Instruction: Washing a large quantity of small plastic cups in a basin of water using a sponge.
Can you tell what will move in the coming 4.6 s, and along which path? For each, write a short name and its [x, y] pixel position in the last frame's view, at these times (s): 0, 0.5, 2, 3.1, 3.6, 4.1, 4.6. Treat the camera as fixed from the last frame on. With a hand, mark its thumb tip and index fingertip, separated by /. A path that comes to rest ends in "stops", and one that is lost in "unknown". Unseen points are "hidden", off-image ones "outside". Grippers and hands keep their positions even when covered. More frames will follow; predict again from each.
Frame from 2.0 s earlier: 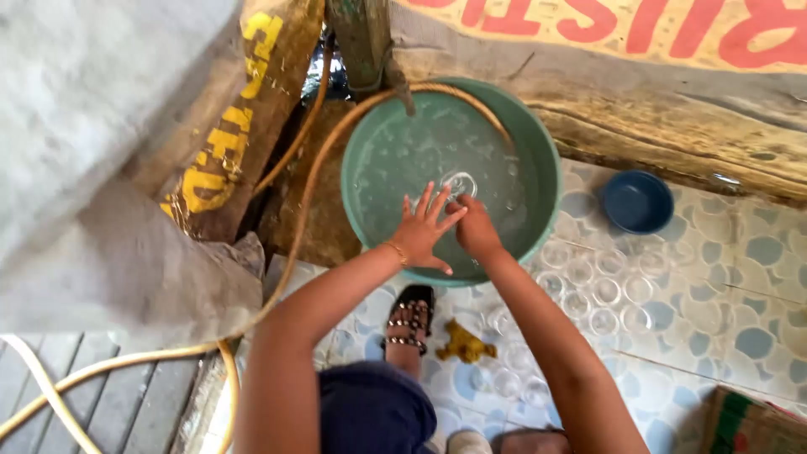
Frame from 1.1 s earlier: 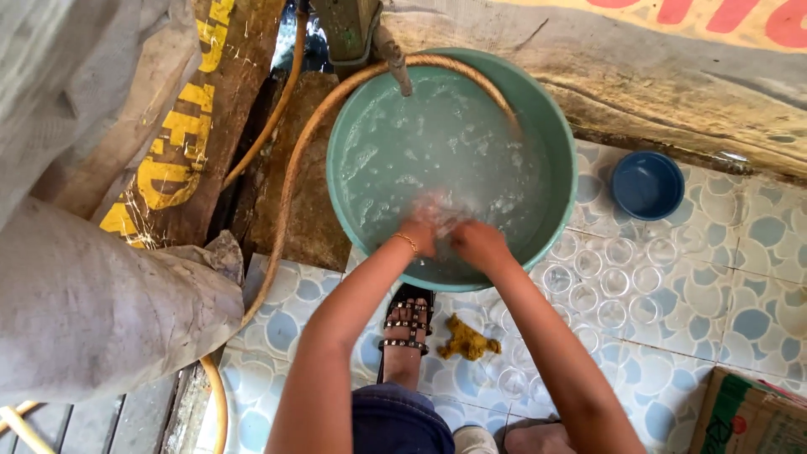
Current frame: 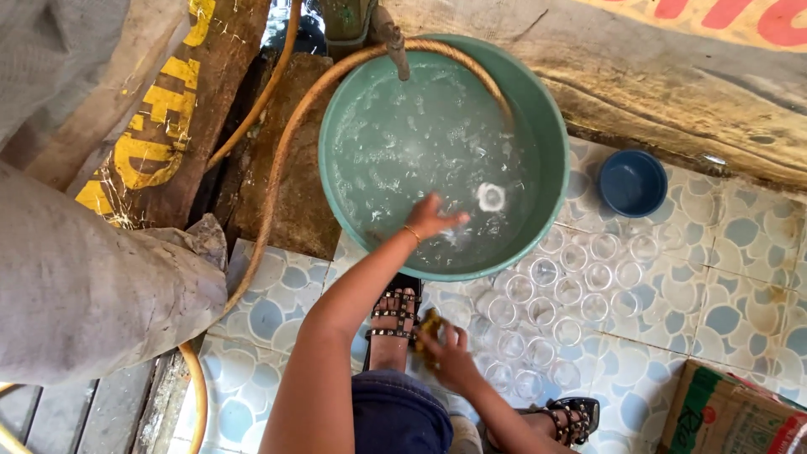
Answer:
yellow-brown sponge: [430, 335] [423, 346] [502, 192] [441, 204] [445, 201] [448, 205] [449, 182]
small clear plastic cup: [462, 215] [481, 218] [448, 201] [436, 198] [436, 182] [433, 185] [443, 176]
left hand: [466, 220]/[438, 209] [487, 231]/[470, 203] [466, 196]/[462, 198] [442, 180]/[430, 160] [456, 170]/[437, 162] [444, 165]/[429, 165] [449, 170]/[438, 147]
right hand: [432, 364]/[414, 328] [431, 357]/[425, 335] [513, 190]/[501, 180] [456, 217]/[441, 195] [428, 221]/[429, 228] [447, 212]/[448, 219] [450, 216]/[440, 174]

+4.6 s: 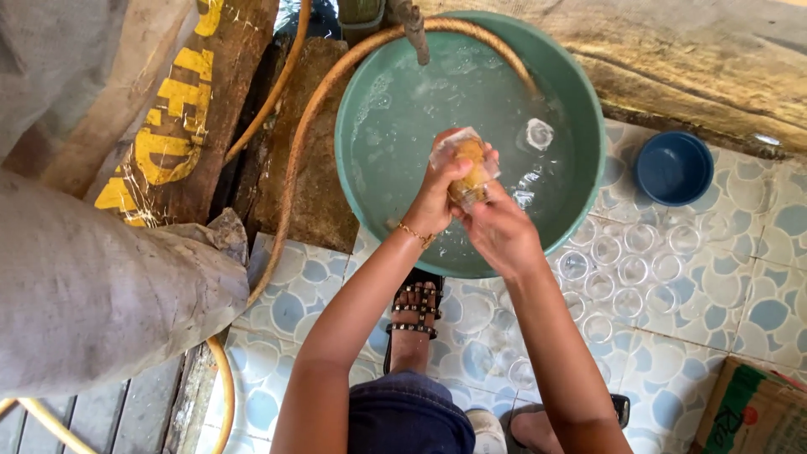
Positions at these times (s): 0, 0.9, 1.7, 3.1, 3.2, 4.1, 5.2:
yellow-brown sponge: [469, 170] [469, 182] [463, 176] [465, 233] [479, 217] [465, 197] [477, 183]
small clear plastic cup: [464, 165] [466, 173] [462, 165] [441, 213] [448, 205] [460, 204] [486, 187]
left hand: [471, 159]/[458, 133] [481, 158]/[453, 134] [473, 152]/[455, 135] [454, 195]/[422, 177] [456, 168]/[415, 178] [446, 170]/[455, 185] [482, 188]/[481, 155]
right hand: [472, 208]/[460, 163] [485, 213]/[491, 215] [475, 195]/[473, 229] [463, 236]/[461, 229] [477, 214]/[478, 207] [465, 200]/[473, 181] [466, 231]/[471, 177]

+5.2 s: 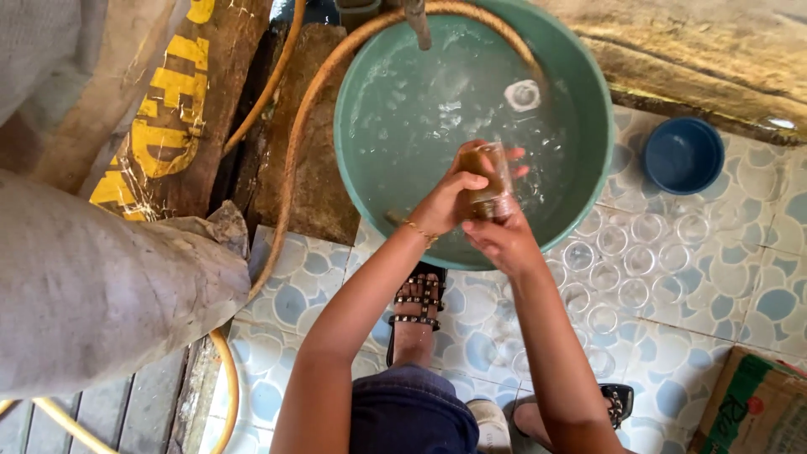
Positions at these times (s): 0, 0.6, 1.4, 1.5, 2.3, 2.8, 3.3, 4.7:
yellow-brown sponge: [479, 174] [481, 175] [468, 168] [472, 178] [460, 195] hidden hidden [523, 153]
small clear plastic cup: [488, 179] [494, 182] [488, 181] [483, 184] [460, 175] [461, 171] [466, 189] [474, 164]
left hand: [483, 180]/[482, 145] [508, 182]/[484, 149] [521, 184]/[484, 150] [516, 179]/[483, 147] [471, 145]/[462, 151] [473, 152]/[442, 164] [475, 177]/[445, 161] [453, 140]/[445, 150]
right hand: [468, 224]/[473, 168] [495, 228]/[501, 160] [454, 229]/[458, 188] [458, 237]/[465, 181] [463, 207]/[466, 197] [486, 138]/[484, 163] [496, 199]/[502, 192] [556, 135]/[544, 112]

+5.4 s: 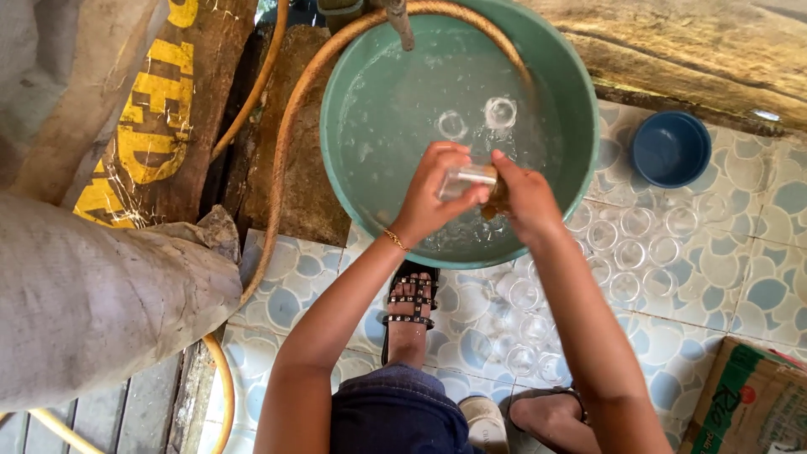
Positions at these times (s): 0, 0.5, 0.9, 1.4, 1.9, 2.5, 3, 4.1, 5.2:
yellow-brown sponge: [496, 197] [465, 198] [480, 215] [456, 298] [453, 314] stops
small clear plastic cup: [467, 182] [446, 154] [442, 167] [431, 165] [442, 184] [440, 176] [444, 173] [437, 140] [433, 164]
left hand: [487, 194]/[472, 160] [470, 158]/[441, 128] [432, 162]/[450, 139] [470, 170]/[445, 141] [433, 163]/[408, 173] [426, 170]/[394, 177] [415, 152]/[406, 153] [439, 137]/[435, 121] [451, 145]/[414, 136]
right hand: [494, 149]/[488, 183] [478, 179]/[467, 195] [487, 190]/[487, 196] [483, 311]/[470, 291] [496, 156]/[486, 157] [484, 161]/[464, 162] [495, 154]/[480, 157] [479, 165]/[458, 149] [443, 219]/[437, 202]

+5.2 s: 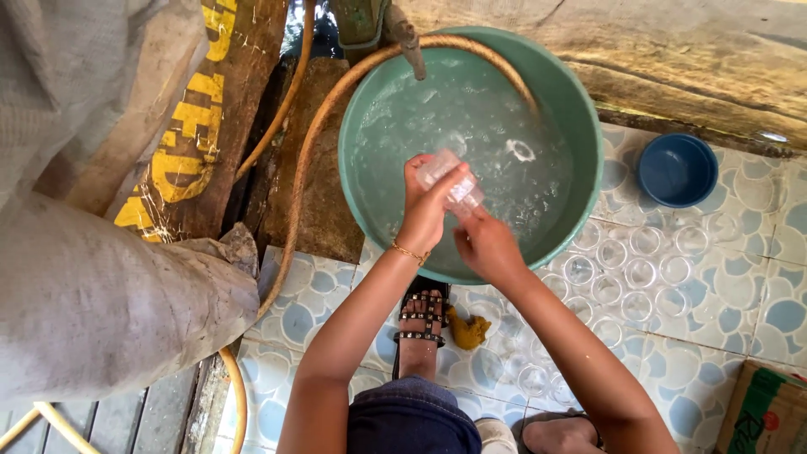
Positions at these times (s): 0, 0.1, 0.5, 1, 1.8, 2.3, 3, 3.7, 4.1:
small clear plastic cup: [450, 182] [451, 181] [453, 183] [453, 185] [450, 180] [463, 178] [449, 212] [460, 187] [477, 174]
left hand: [468, 164]/[432, 156] [469, 164]/[434, 155] [467, 158]/[436, 160] [463, 157]/[436, 163] [426, 143]/[435, 157] [476, 200]/[448, 139] [440, 193]/[441, 196] [487, 182]/[448, 159] [469, 187]/[453, 145]
right hand: [458, 234]/[453, 218] [451, 237]/[445, 211] [480, 196]/[472, 207] [488, 191]/[460, 205] [452, 202]/[450, 195] [508, 188]/[501, 193] [458, 201]/[463, 201] [446, 241]/[438, 218] [482, 193]/[469, 161]

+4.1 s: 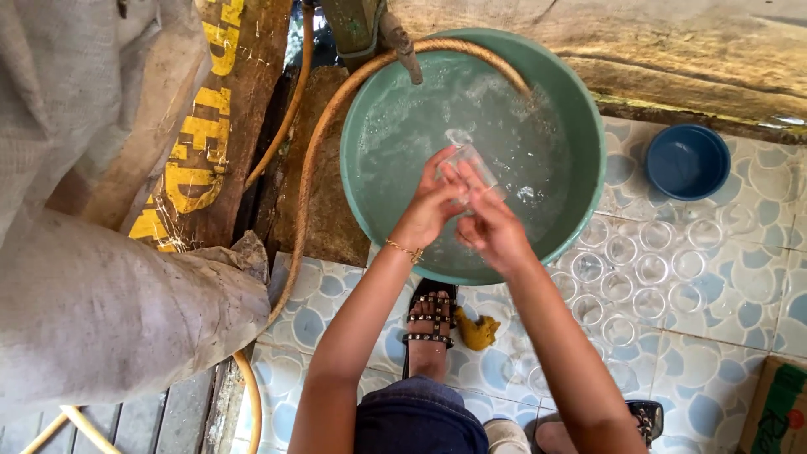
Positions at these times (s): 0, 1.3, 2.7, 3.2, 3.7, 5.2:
small clear plastic cup: [472, 177] [482, 183] hidden outside hidden hidden
left hand: [464, 189]/[448, 149] [473, 157]/[470, 166] [393, 184]/[389, 176] unknown
right hand: [476, 195]/[463, 164] [458, 221]/[483, 147] unknown

